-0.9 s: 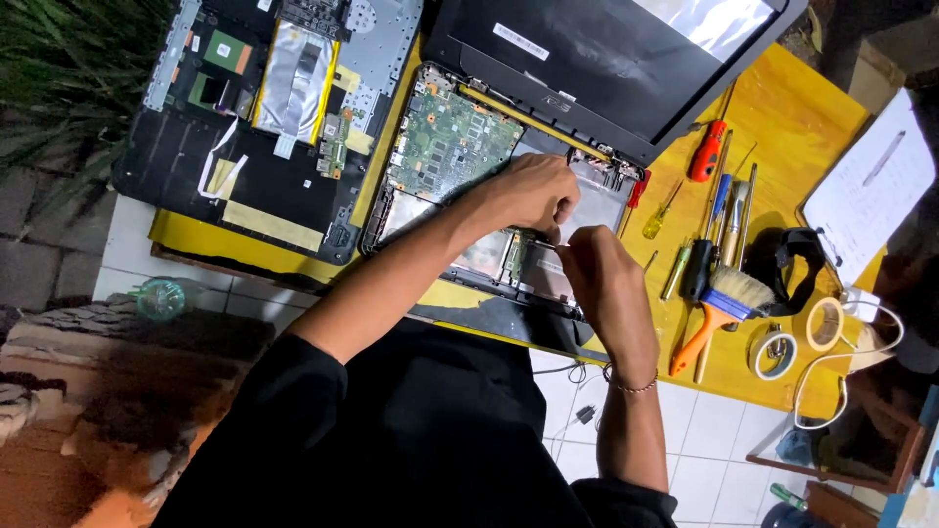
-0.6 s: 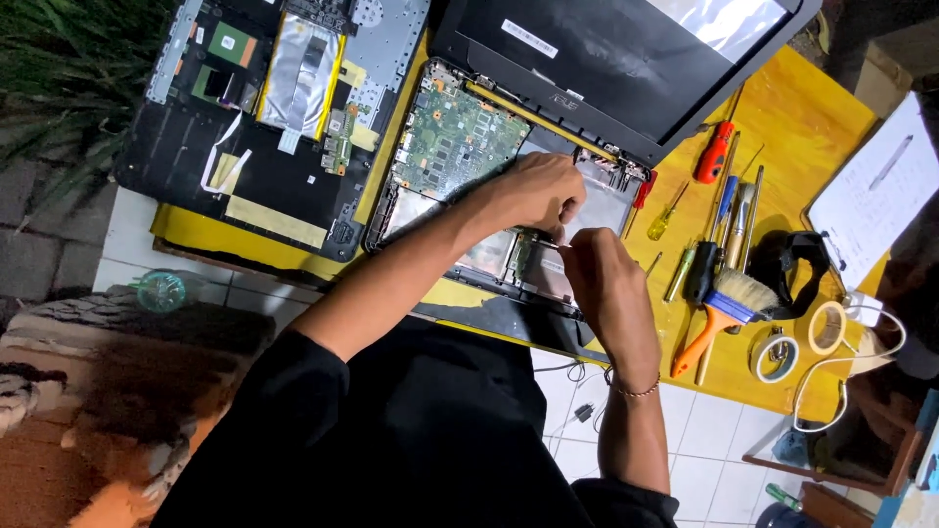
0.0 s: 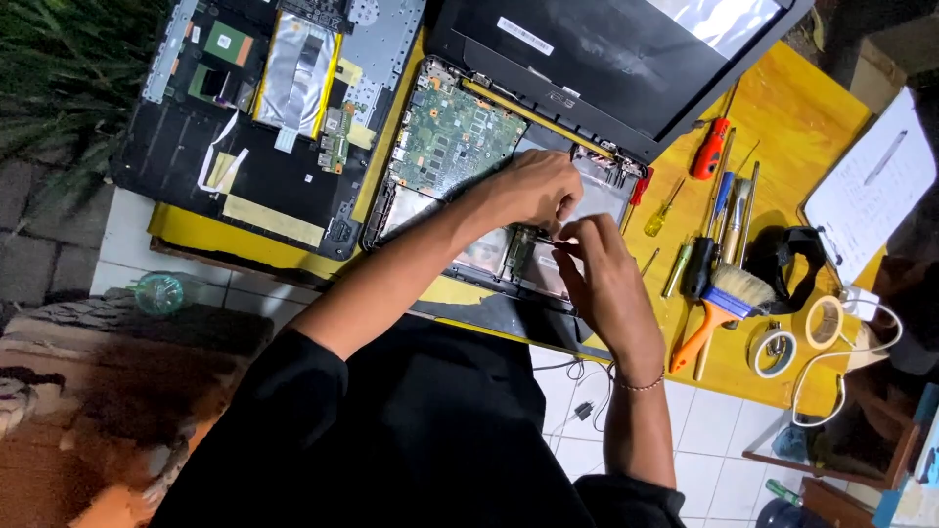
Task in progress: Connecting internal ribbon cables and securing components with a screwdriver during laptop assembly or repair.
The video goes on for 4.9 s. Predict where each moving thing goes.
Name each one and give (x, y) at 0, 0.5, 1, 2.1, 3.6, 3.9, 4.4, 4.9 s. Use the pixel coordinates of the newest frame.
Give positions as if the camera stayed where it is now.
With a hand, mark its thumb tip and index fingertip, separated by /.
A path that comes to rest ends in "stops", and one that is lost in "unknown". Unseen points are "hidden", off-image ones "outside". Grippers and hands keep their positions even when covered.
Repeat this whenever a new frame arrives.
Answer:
small dark-handled screwdriver: (562, 243) hidden hidden (679, 158) (666, 156) (669, 158) (674, 157) (678, 162)
left hand: (560, 239)/(558, 221) (556, 217)/(547, 212) (552, 215)/(549, 221) (557, 260)/(556, 234) (546, 205)/(560, 170) (549, 217)/(555, 174) (549, 236)/(551, 187) (554, 230)/(566, 185)
right hand: (557, 252)/(555, 235) (549, 241)/(547, 222) (553, 248)/(545, 233) (701, 156)/(696, 154) (652, 158)/(668, 167) (656, 158)/(666, 168) (662, 157)/(668, 168) (667, 156)/(666, 172)

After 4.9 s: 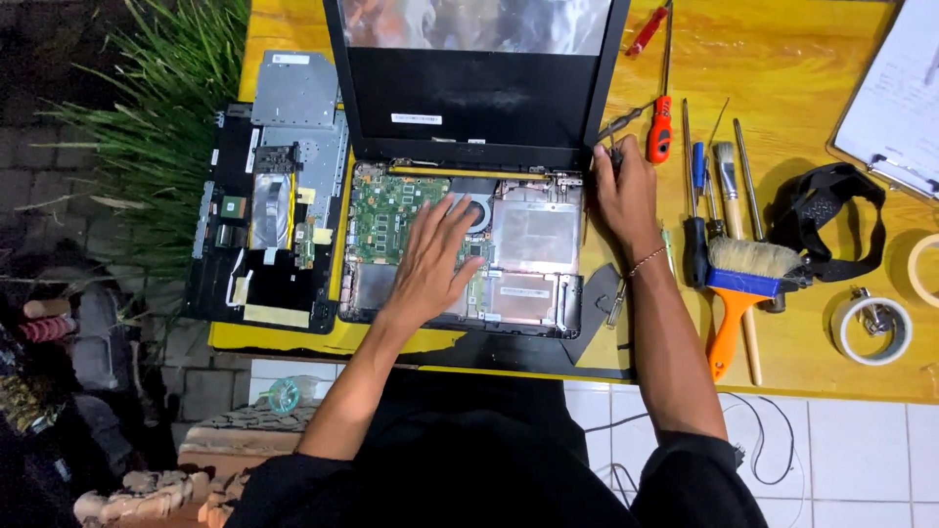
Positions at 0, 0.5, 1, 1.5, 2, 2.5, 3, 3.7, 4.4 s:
small dark-handled screwdriver: (613, 151) (619, 151) (624, 150) (558, 175) (542, 182) stops
left hand: (483, 255)/(478, 212) (462, 240)/(460, 223) (479, 251)/(462, 216) (474, 246)/(463, 217) (467, 241)/(456, 230) (469, 243)/(452, 225) (463, 241)/(448, 223) (472, 246)/(467, 206) (476, 251)/(465, 219)
right hand: (597, 150)/(607, 164) (604, 148)/(613, 164) (609, 148)/(614, 166) (551, 193)/(568, 182) (559, 195)/(557, 181) (562, 195)/(560, 180) (562, 196)/(561, 178) (565, 188)/(564, 174) (560, 193)/(560, 177)

